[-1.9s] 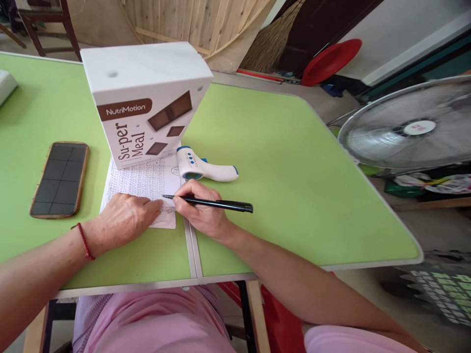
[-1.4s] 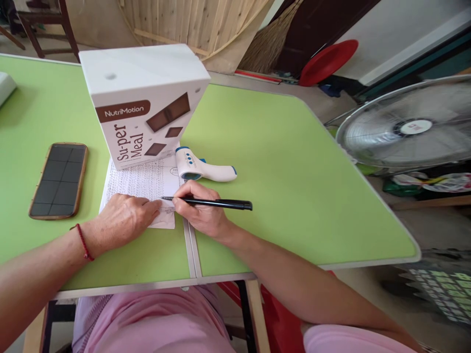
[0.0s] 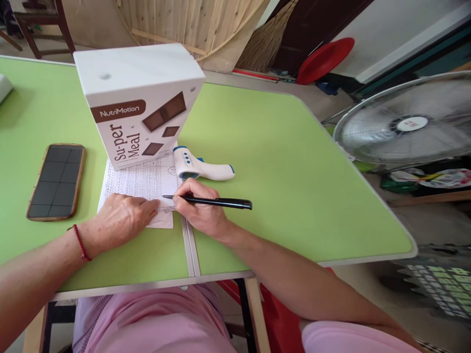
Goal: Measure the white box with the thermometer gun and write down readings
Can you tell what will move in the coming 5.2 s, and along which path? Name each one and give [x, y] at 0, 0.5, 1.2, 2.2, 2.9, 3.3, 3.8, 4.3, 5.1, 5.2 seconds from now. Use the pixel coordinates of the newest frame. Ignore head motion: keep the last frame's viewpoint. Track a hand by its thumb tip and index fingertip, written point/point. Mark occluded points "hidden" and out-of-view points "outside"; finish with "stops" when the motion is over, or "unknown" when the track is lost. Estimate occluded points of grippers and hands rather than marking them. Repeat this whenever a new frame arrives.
white Super Meal box: [139, 106] [139, 106] [139, 106] [137, 105] [136, 113] [163, 140] [172, 146] stops
white and blue thermometer gun: [199, 168] [199, 168] [199, 168] [199, 168] [194, 164] [221, 185] [222, 182] [221, 184] [225, 183] [225, 183]
black pen: [208, 201] [209, 199] [210, 198] [157, 203] stops
left hand: [153, 209]/[150, 209] [154, 209]/[150, 209] [153, 208]/[150, 209] [135, 160]/[109, 131] [131, 158]/[109, 134] [144, 175]/[135, 152] [150, 182]/[137, 156] [150, 182]/[138, 156] [150, 183]/[144, 155] [150, 183]/[144, 154]
right hand: [175, 197]/[182, 205] [176, 195]/[181, 203] [177, 195]/[182, 202] [175, 198]/[171, 196] [198, 174]/[194, 155] [199, 210]/[193, 200] [199, 214]/[191, 198] [197, 215]/[190, 205] [203, 212]/[194, 205] [202, 213]/[194, 206]

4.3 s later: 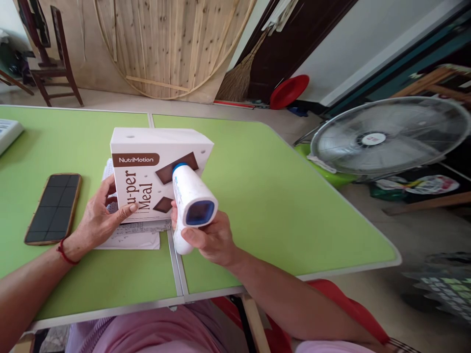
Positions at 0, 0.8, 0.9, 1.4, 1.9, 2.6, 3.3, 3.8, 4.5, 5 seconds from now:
white Super Meal box: [158, 174] [158, 173] [158, 173] [157, 173] [158, 173] [127, 141] [124, 146] [125, 147] [127, 142] [127, 142]
white and blue thermometer gun: [191, 205] [193, 204] [193, 204] [193, 204] [193, 203] [180, 184] [178, 185] [185, 188] stops
black pen: [144, 220] [144, 220] [144, 220] [144, 220] [144, 220] [144, 220] [144, 220] [146, 220] [231, 186] [192, 219]
left hand: [140, 204]/[130, 182] [140, 205]/[135, 181] [139, 205]/[135, 180] [138, 205]/[130, 177] [140, 206]/[131, 178] [121, 184]/[109, 165] [120, 188]/[107, 160] [132, 200]/[113, 165] [139, 215]/[142, 214] [140, 226]/[147, 228]
right hand: [178, 232]/[174, 224] [182, 229]/[178, 223] [181, 230]/[178, 225] [180, 231]/[178, 226] [180, 231]/[177, 223] [175, 204]/[178, 174] [181, 193]/[178, 180] [170, 214]/[169, 215] [194, 198]/[196, 197] [166, 220]/[172, 225]

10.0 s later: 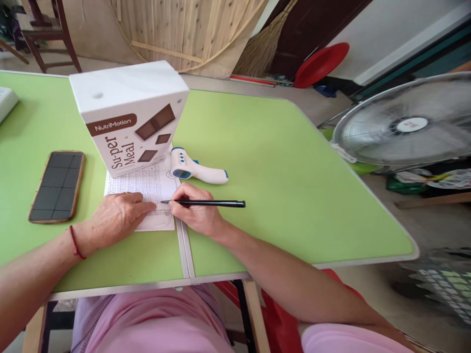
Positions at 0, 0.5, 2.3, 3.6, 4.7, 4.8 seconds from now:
white Super Meal box: [130, 117] [130, 117] [131, 124] [160, 147] [158, 143] [158, 143]
white and blue thermometer gun: [195, 170] [195, 170] [195, 170] [207, 190] [180, 205] [180, 205]
black pen: [204, 203] [201, 203] [160, 181] stops
left hand: [146, 210]/[150, 211] [147, 210]/[149, 210] [126, 165]/[111, 148] [138, 182]/[126, 159] stops
right hand: [172, 203]/[177, 208] [168, 203]/[174, 208] [184, 193]/[179, 184] [191, 223]/[185, 203] [169, 233]/[173, 228] [169, 232]/[172, 226]

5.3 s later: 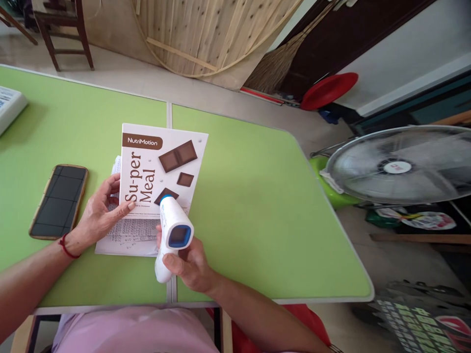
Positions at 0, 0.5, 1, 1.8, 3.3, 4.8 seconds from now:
white Super Meal box: [161, 172] [161, 172] [161, 172] [161, 174] [136, 141] [136, 141]
white and blue thermometer gun: [173, 235] [174, 235] [174, 235] [174, 234] [186, 191] [193, 194]
black pen: [158, 213] [158, 213] [158, 213] [158, 213] [158, 213] [192, 242]
left hand: [136, 202]/[129, 176] [135, 203]/[129, 177] [135, 203]/[129, 177] [134, 204]/[129, 176] [118, 194]/[94, 184] [140, 228]/[148, 227]
right hand: [162, 258]/[159, 246] [163, 257]/[162, 250] [163, 258]/[163, 250] [164, 257]/[163, 247] [196, 201]/[193, 192] [164, 231]/[168, 238]

